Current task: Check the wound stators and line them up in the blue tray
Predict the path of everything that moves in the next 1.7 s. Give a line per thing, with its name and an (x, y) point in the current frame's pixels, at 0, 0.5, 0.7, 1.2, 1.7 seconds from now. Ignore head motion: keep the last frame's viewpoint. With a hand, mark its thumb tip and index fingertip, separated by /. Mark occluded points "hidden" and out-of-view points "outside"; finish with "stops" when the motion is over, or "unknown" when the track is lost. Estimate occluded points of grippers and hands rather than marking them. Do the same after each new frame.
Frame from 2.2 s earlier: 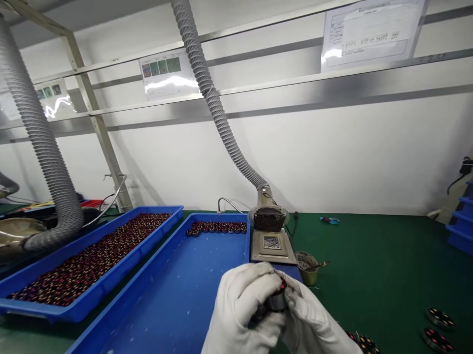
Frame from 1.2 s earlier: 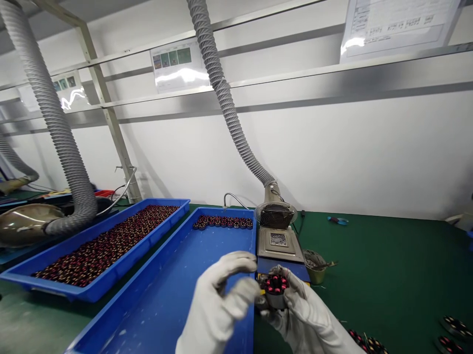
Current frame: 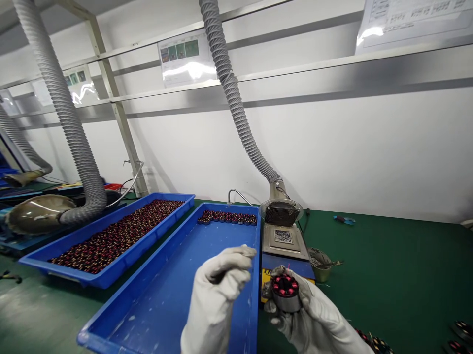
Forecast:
wound stator with red coils: (285, 293) (290, 293) (292, 293) (287, 294) (293, 298)
left hand: (249, 278)/(253, 267) (245, 272)/(249, 275) (270, 293)/(282, 285) (288, 285)/(286, 262) (281, 276)/(276, 266)
right hand: (302, 296)/(278, 273) (307, 295)/(282, 274) (300, 289)/(282, 269) (282, 303)/(292, 302) (280, 297)/(305, 304)

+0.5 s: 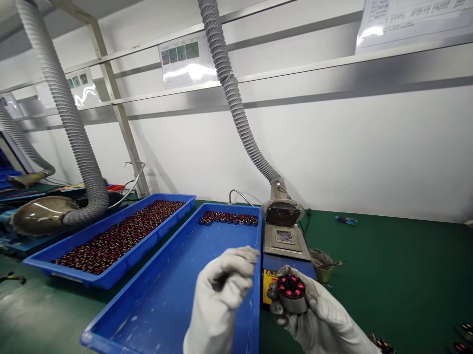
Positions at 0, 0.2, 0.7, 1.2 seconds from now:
left hand: (247, 273)/(251, 275) (272, 293)/(284, 286) (289, 286)/(287, 263) (283, 276)/(278, 267)
right hand: (308, 295)/(283, 274) (302, 289)/(283, 270) (284, 304)/(293, 302) (282, 298)/(307, 305)

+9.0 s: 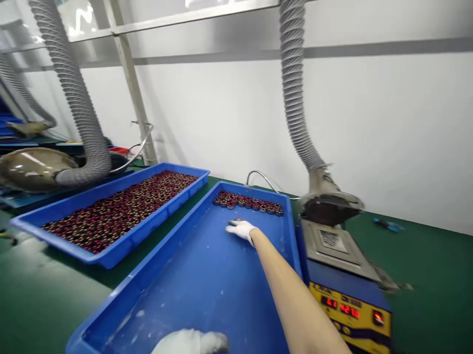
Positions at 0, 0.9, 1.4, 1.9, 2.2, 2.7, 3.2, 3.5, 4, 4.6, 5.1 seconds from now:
right hand: (224, 228)/(225, 223) outside unknown

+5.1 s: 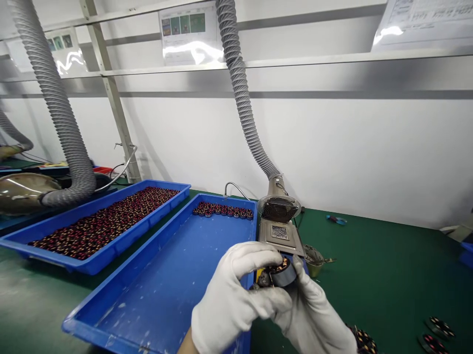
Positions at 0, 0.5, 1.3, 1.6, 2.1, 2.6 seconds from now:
wound stator with copper coils: (282, 271) (275, 273) (279, 262) (275, 286) (280, 283) (271, 289)
left hand: (285, 295)/(284, 260) (254, 281)/(261, 260) (253, 269)/(264, 269) (272, 264)/(277, 254) (264, 277)/(263, 261) (266, 269)/(263, 251)
right hand: (295, 261)/(279, 255) (287, 269)/(272, 262) (277, 267)/(285, 251) (261, 291)/(275, 288) (272, 286)/(292, 289) (261, 291)/(276, 296)

